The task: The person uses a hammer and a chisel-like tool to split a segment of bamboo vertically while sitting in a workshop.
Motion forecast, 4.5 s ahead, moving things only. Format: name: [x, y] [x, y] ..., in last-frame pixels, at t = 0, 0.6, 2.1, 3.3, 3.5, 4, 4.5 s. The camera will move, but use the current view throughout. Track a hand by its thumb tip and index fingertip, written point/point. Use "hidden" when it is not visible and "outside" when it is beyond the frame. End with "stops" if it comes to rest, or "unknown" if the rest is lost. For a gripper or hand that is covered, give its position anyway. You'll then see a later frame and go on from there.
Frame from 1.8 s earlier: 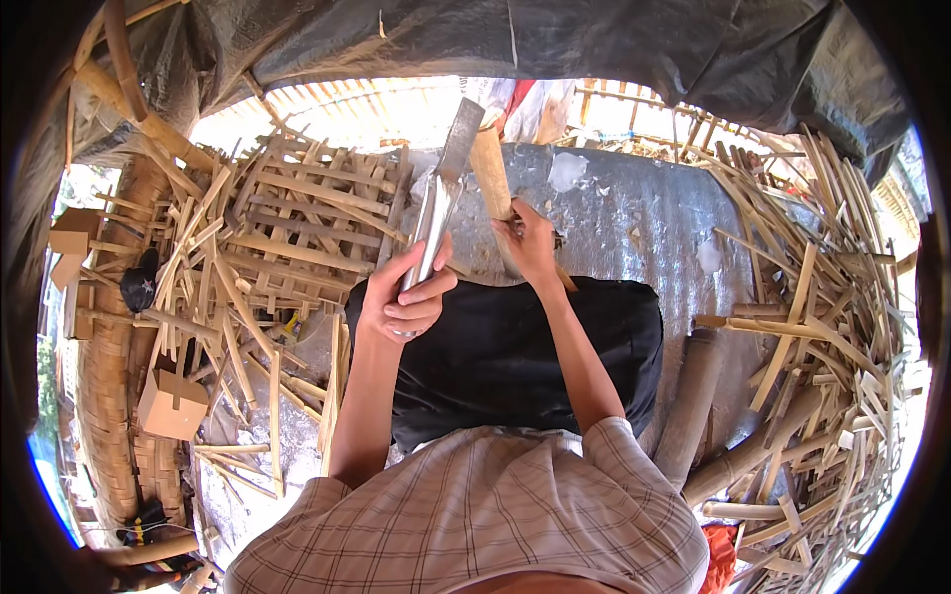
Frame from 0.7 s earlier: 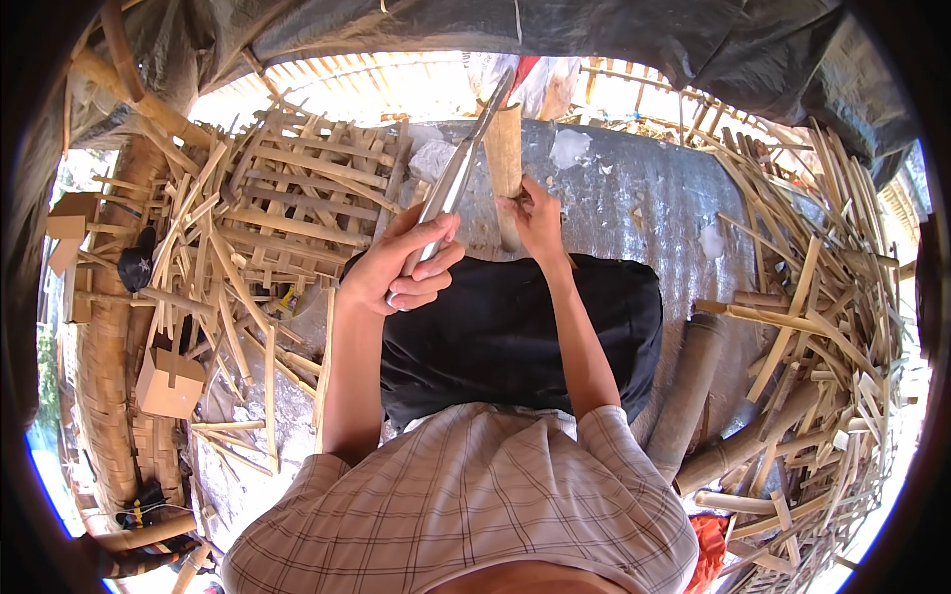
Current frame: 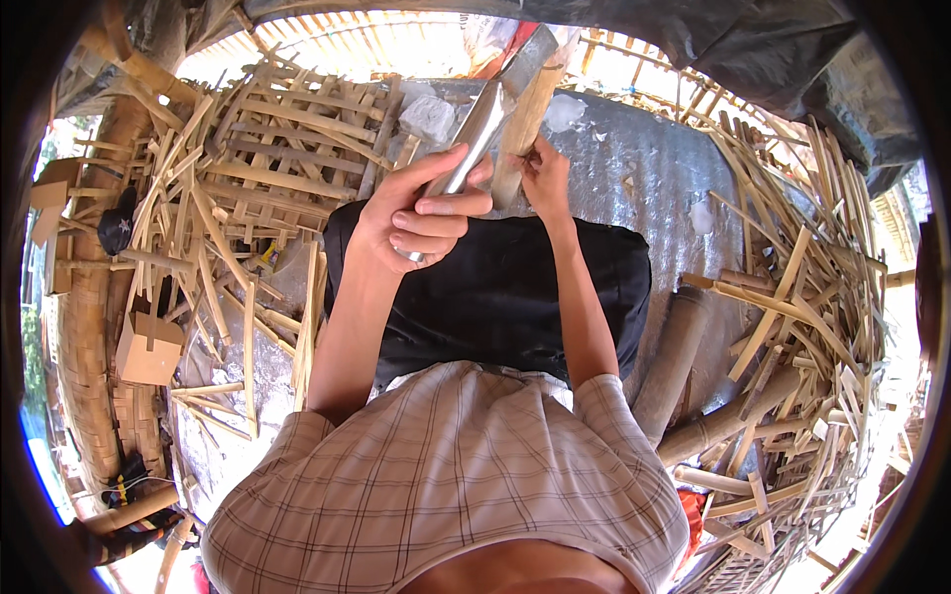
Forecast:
steel chisel-like knife: [481, 131] [471, 132] [436, 127] [447, 120] [416, 123] [447, 151] [439, 141]
wooden-handled hammer: [549, 198] [549, 198] [549, 198] [549, 198] [549, 198] [541, 182] [583, 28]
bamboo segment: [522, 131] [508, 141] [495, 136] [504, 134] [480, 123] [492, 123] [464, 118]
left hand: [460, 148]/[467, 176] [454, 155]/[459, 188] [419, 157]/[424, 189] [418, 142]/[431, 173] [401, 131]/[424, 156] [426, 154]/[447, 195] [427, 157]/[445, 182]
right hand: [508, 156]/[517, 142] [515, 74]/[529, 72] [488, 75]/[505, 71] [477, 94]/[529, 63] [509, 134]/[539, 99] [540, 204]/[554, 194] [633, 87]/[635, 106]

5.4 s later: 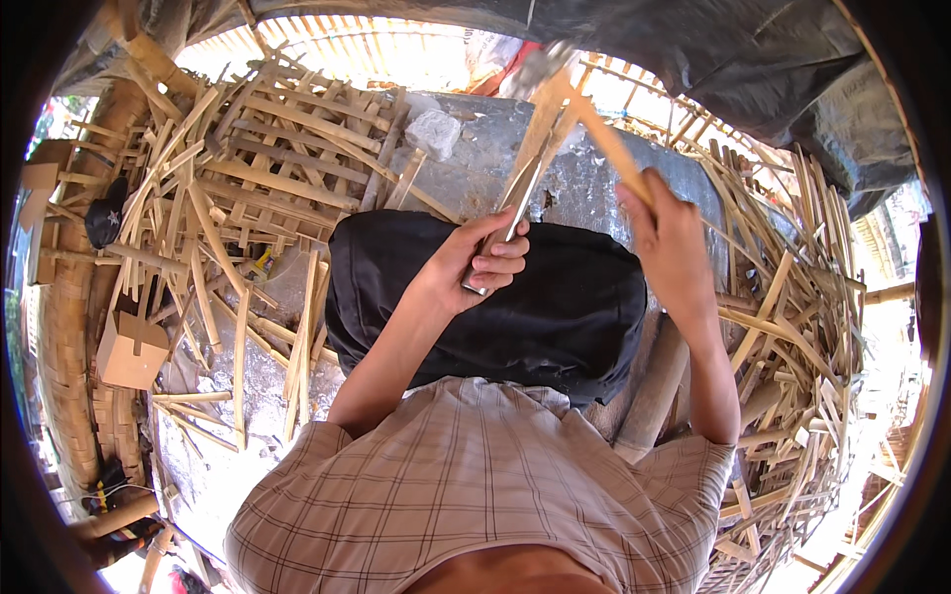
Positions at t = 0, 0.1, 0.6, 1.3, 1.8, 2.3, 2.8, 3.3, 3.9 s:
steel chisel-like knife: [519, 193] [517, 192] [517, 201] [492, 217] [501, 224] [501, 230] [504, 241] [503, 247] [491, 238]
wooden-handled hammer: [597, 131] [646, 117] [615, 169] [591, 162] [621, 173] [559, 213] [560, 205] [558, 193] [541, 224]
bamboo segment: [539, 141] [541, 136] [541, 140] [524, 139] [541, 136] [550, 135] [570, 158] [577, 163] [543, 132]
left hand: [507, 206]/[518, 230] [506, 203]/[517, 228] [505, 213]/[513, 235] [487, 222]/[494, 241] [501, 223]/[506, 241] [502, 233]/[507, 249] [503, 249]/[505, 264] [502, 250]/[503, 265] [488, 245]/[490, 262]
right hand: [623, 196]/[636, 185] [634, 195]/[648, 191] [624, 222]/[637, 219] [599, 230]/[614, 228] [597, 226]/[609, 226] [578, 252]/[590, 253] [572, 251]/[582, 250] [562, 247]/[573, 251] [552, 264]/[562, 265]

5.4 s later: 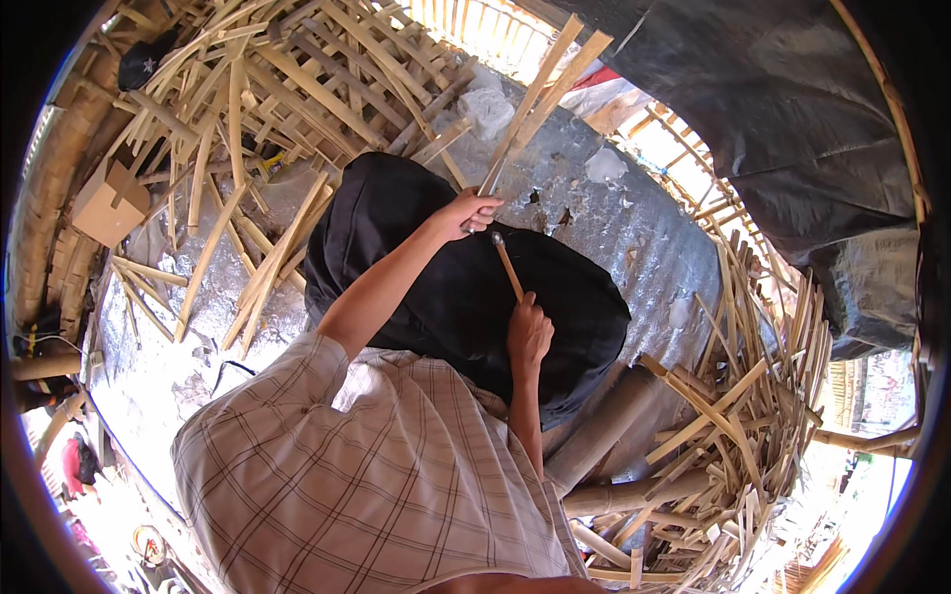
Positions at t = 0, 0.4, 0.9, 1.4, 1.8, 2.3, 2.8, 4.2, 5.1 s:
steel chisel-like knife: [484, 193] [491, 196] [481, 201] [491, 199] [495, 199] [492, 201] [498, 188] [493, 198] [414, 225]
wooden-handled hammer: [510, 270] [587, 213] [556, 188] [541, 185] [519, 184] [521, 204] [578, 192] [545, 227] [539, 237]
bamboo segment: [541, 107] [564, 107] [521, 112] [553, 113] [565, 129] [558, 120] [572, 103] [578, 125] [518, 260]
split bamboo strip: hidden hidden hidden hidden hidden hidden hidden [455, 91] [414, 144]
left hand: [502, 202]/[490, 203] [505, 218]/[495, 218] [499, 221]/[487, 223] [504, 224]/[493, 222] [506, 227]/[494, 223] [508, 222]/[495, 220] [510, 214]/[501, 210] [504, 220]/[490, 218] [396, 270]/[392, 265]
right hand: [525, 303]/[531, 304] [568, 246]/[572, 265] [544, 218]/[549, 228] [542, 222]/[550, 225] [523, 219]/[530, 221] [526, 228]/[537, 236] [553, 196]/[556, 202] [529, 249]/[535, 254] [514, 271]/[527, 265]

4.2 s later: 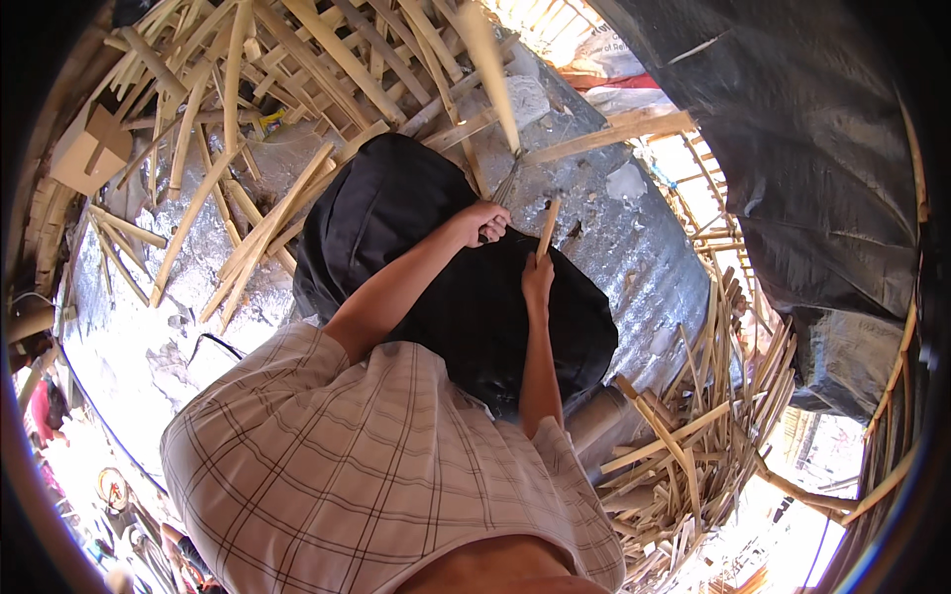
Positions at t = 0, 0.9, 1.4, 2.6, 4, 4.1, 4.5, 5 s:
steel chisel-like knife: [502, 193] [421, 227] [431, 244] [421, 252] [405, 230] [408, 227] [419, 227] [422, 251]
wooden-handled hammer: [548, 230] [543, 245] stops
bamboo segment: [609, 137] [517, 262] [627, 247] [438, 156] [679, 347] [704, 425] [679, 460] hidden
split bamboo strip: [489, 77] [446, 163] [446, 163] [431, 160] [682, 351] [705, 427] [679, 460] hidden
left hand: [510, 218]/[496, 215] [395, 275]/[391, 267] [388, 285]/[391, 280] [366, 285]/[370, 283] [363, 265]/[385, 261] [360, 258]/[385, 255] [368, 253]/[392, 251] [405, 280]/[412, 277]
right hand: [528, 250]/[533, 254] [510, 273]/[524, 269] [606, 309]/[620, 303] [471, 173]/[460, 151] [683, 373]/[689, 361] [704, 446]/[709, 437] [642, 515]/[658, 517] [582, 344]/[608, 341]

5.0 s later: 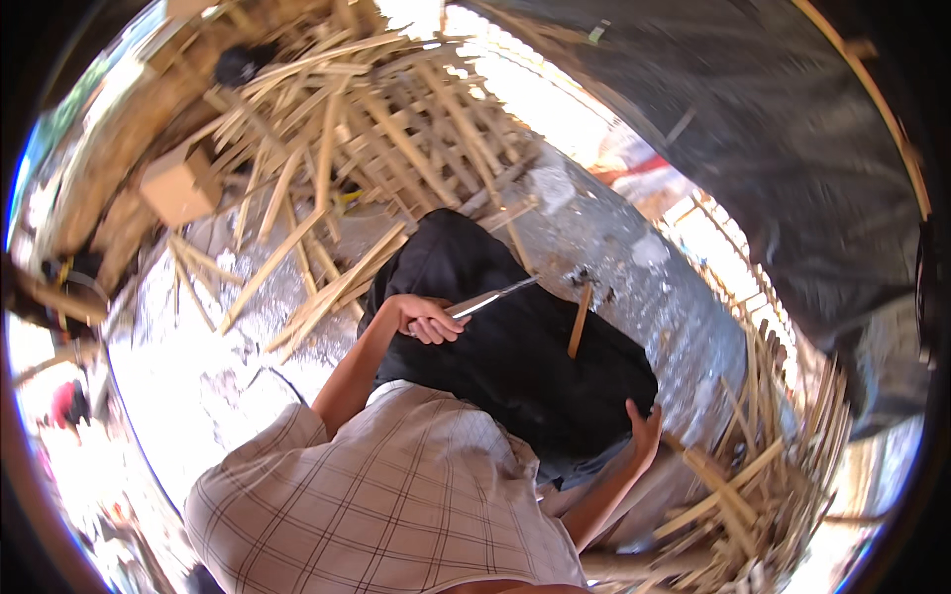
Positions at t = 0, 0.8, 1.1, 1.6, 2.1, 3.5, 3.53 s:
steel chisel-like knife: [475, 304] [484, 304] [481, 303] [482, 301] [495, 331] [567, 389] [567, 390]
left hand: [460, 328]/[467, 327] [457, 325]/[465, 326] [454, 325]/[457, 326] [452, 320]/[455, 323] [478, 370]/[489, 347] [400, 348]/[403, 337] [400, 348]/[403, 337]
right hand: [626, 403]/[652, 401] [611, 444]/[621, 447] [610, 442]/[619, 449] [629, 405]/[640, 402] [480, 341]/[473, 344] [553, 394]/[552, 392] [552, 394]/[552, 392]

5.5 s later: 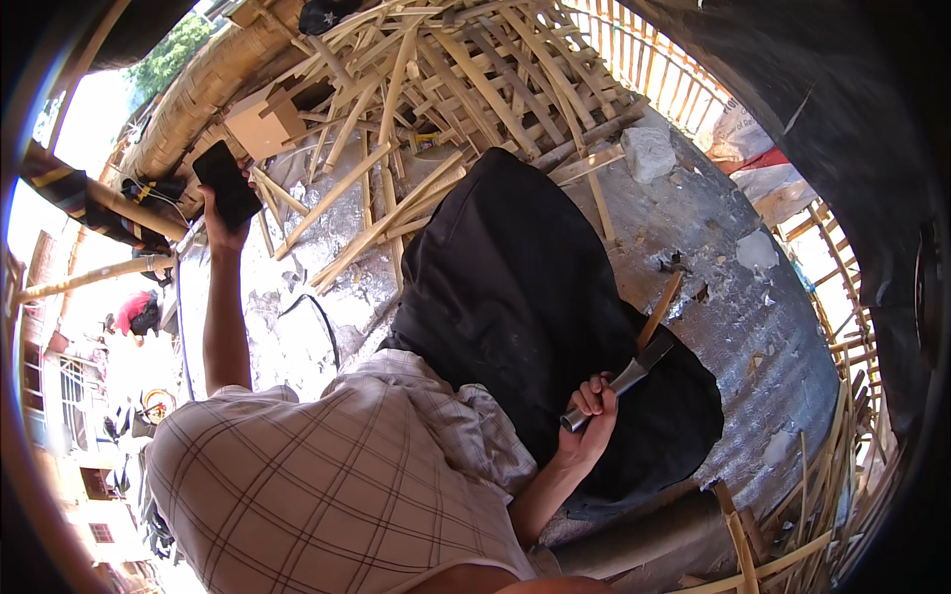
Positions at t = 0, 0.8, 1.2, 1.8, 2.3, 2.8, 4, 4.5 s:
black smartphone: [227, 184] [226, 202] [251, 239] [311, 291] [358, 328] hidden hidden hidden
left hand: [200, 187]/[232, 161] [195, 203]/[226, 178] [228, 227]/[257, 215] [323, 365]/[344, 371] [343, 318]/[362, 323] [372, 276]/[394, 279] [448, 245]/[466, 247] [340, 253]/[348, 243]

